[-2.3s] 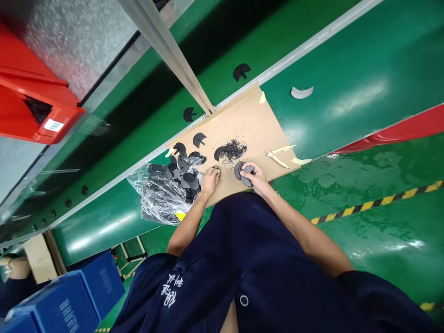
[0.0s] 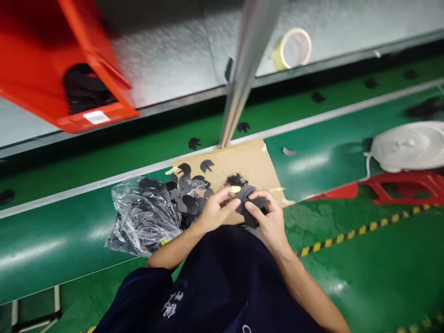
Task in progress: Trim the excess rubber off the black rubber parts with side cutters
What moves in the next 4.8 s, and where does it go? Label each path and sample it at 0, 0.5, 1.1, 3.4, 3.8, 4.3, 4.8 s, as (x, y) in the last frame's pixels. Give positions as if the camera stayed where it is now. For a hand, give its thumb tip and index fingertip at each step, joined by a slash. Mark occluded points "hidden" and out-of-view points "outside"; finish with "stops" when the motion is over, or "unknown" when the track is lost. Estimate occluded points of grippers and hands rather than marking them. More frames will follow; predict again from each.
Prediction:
bunch of black rubber pieces: (249, 203) (329, 273) outside hidden hidden hidden hidden
left hand: (241, 201)/(245, 193) (320, 268)/(301, 240) outside/(432, 309) (305, 271)/(302, 275) (280, 257)/(282, 254) unknown
right hand: (246, 200)/(249, 199) (351, 274)/(327, 260) outside/(433, 308) (337, 225)/(329, 218) (282, 238)/(282, 237) (234, 202)/(232, 199) (234, 231)/(236, 229)

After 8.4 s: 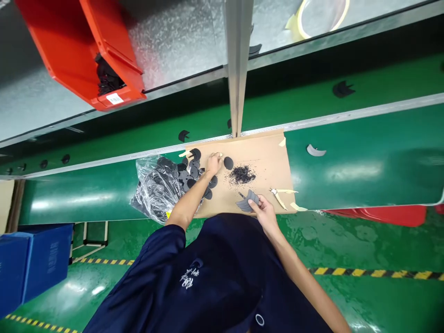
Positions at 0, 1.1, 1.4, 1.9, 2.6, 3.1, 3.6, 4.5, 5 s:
black notched rubber part: (248, 201) (243, 196) (245, 194) (239, 192) (237, 191) (242, 196) (244, 212) (250, 228) (257, 239)
black oval rubber disc: (228, 163) (236, 194) (230, 196) (230, 191) hidden hidden hidden hidden hidden
left hand: (220, 160)/(223, 158) (239, 194)/(229, 179) (230, 191)/(225, 182) (231, 191)/(225, 176) (237, 191)/(233, 176) (241, 200)/(239, 180) (255, 221)/(256, 201) (262, 249)/(271, 218) (269, 247)/(279, 248)
right hand: (247, 198)/(249, 199) (245, 197)/(243, 195) (250, 194)/(247, 193) (239, 198)/(242, 193) (241, 197)/(245, 196) (244, 196)/(250, 202) (251, 214)/(246, 213) (258, 226)/(253, 222) (265, 228)/(258, 226)

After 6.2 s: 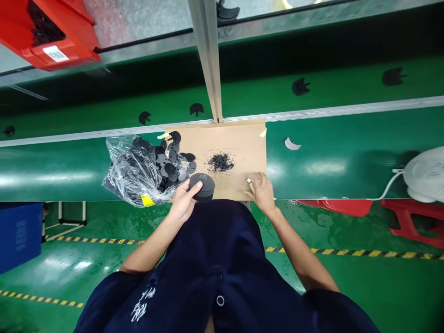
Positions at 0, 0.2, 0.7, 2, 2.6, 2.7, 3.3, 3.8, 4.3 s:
side cutters with cream handles: (253, 185) (253, 181) (222, 182) (226, 170) (228, 172) (223, 175) (223, 173) (227, 157) (214, 156)
black notched rubber part: (202, 187) (200, 188) (198, 181) (203, 169) (200, 173) (199, 174) (202, 171) (211, 157) (170, 132)
left hand: (204, 180)/(205, 179) (204, 184)/(201, 179) (206, 186)/(207, 177) (207, 172)/(208, 164) (202, 176)/(202, 172) (203, 178)/(201, 174) (205, 176)/(213, 166) (212, 161)/(213, 160) (175, 128)/(179, 134)
right hand: (243, 187)/(247, 175) (254, 186)/(254, 177) (221, 189)/(220, 176) (220, 177)/(222, 167) (230, 174)/(223, 164) (225, 176)/(219, 166) (227, 169)/(225, 169) (218, 161)/(222, 159) (207, 157)/(214, 156)

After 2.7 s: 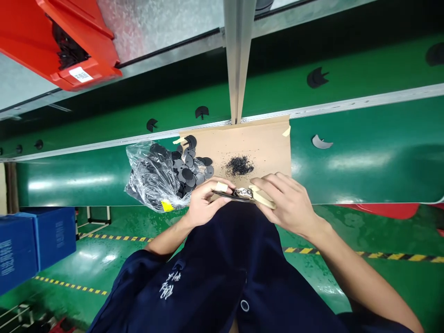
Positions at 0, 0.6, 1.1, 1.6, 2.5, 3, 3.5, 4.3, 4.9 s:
side cutters with cream handles: (256, 195) (254, 191) (252, 167) (237, 165) (261, 184) stops
black notched rubber part: (230, 195) (233, 191) (235, 168) (189, 142) (156, 121) stops
black notched rubber part: (151, 125) (151, 125) (151, 125) (151, 125) (146, 116) (226, 191) (245, 200) (247, 209) (251, 224)
left hand: (232, 197)/(231, 193) (234, 193)/(242, 183) (234, 171)/(235, 169) (192, 136)/(197, 142) (152, 114)/(153, 116) (218, 187)/(221, 188) (215, 178)/(221, 176) (229, 208)/(240, 204) (250, 231)/(255, 216)
right hand: (255, 193)/(248, 182) (257, 185)/(253, 183) (241, 171)/(244, 167) (227, 166)/(234, 163) (256, 183)/(263, 177) (216, 193)/(217, 183) (239, 201)/(241, 195) (248, 207)/(244, 207) (250, 227)/(246, 220)

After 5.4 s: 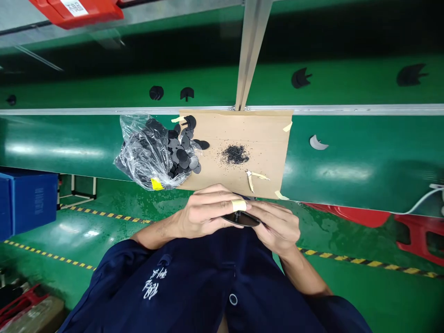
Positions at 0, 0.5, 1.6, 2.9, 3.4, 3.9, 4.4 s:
side cutters with cream handles: (253, 178) (253, 178) (253, 178) (254, 176) (263, 184) (255, 173) (252, 171)
black notched rubber part: (240, 218) (245, 219) (243, 227) (225, 185) (227, 173) (226, 159) (225, 159)
left hand: (244, 222)/(256, 205) (250, 226)/(255, 209) (246, 229)/(248, 222) (226, 185)/(221, 180) (231, 183)/(233, 174) (231, 173)/(236, 162) (232, 172)/(236, 163)
right hand: (244, 212)/(239, 203) (248, 213)/(241, 206) (244, 222)/(237, 210) (251, 182)/(255, 171) (255, 190)/(251, 171) (247, 178)/(247, 162) (249, 173)/(246, 163)

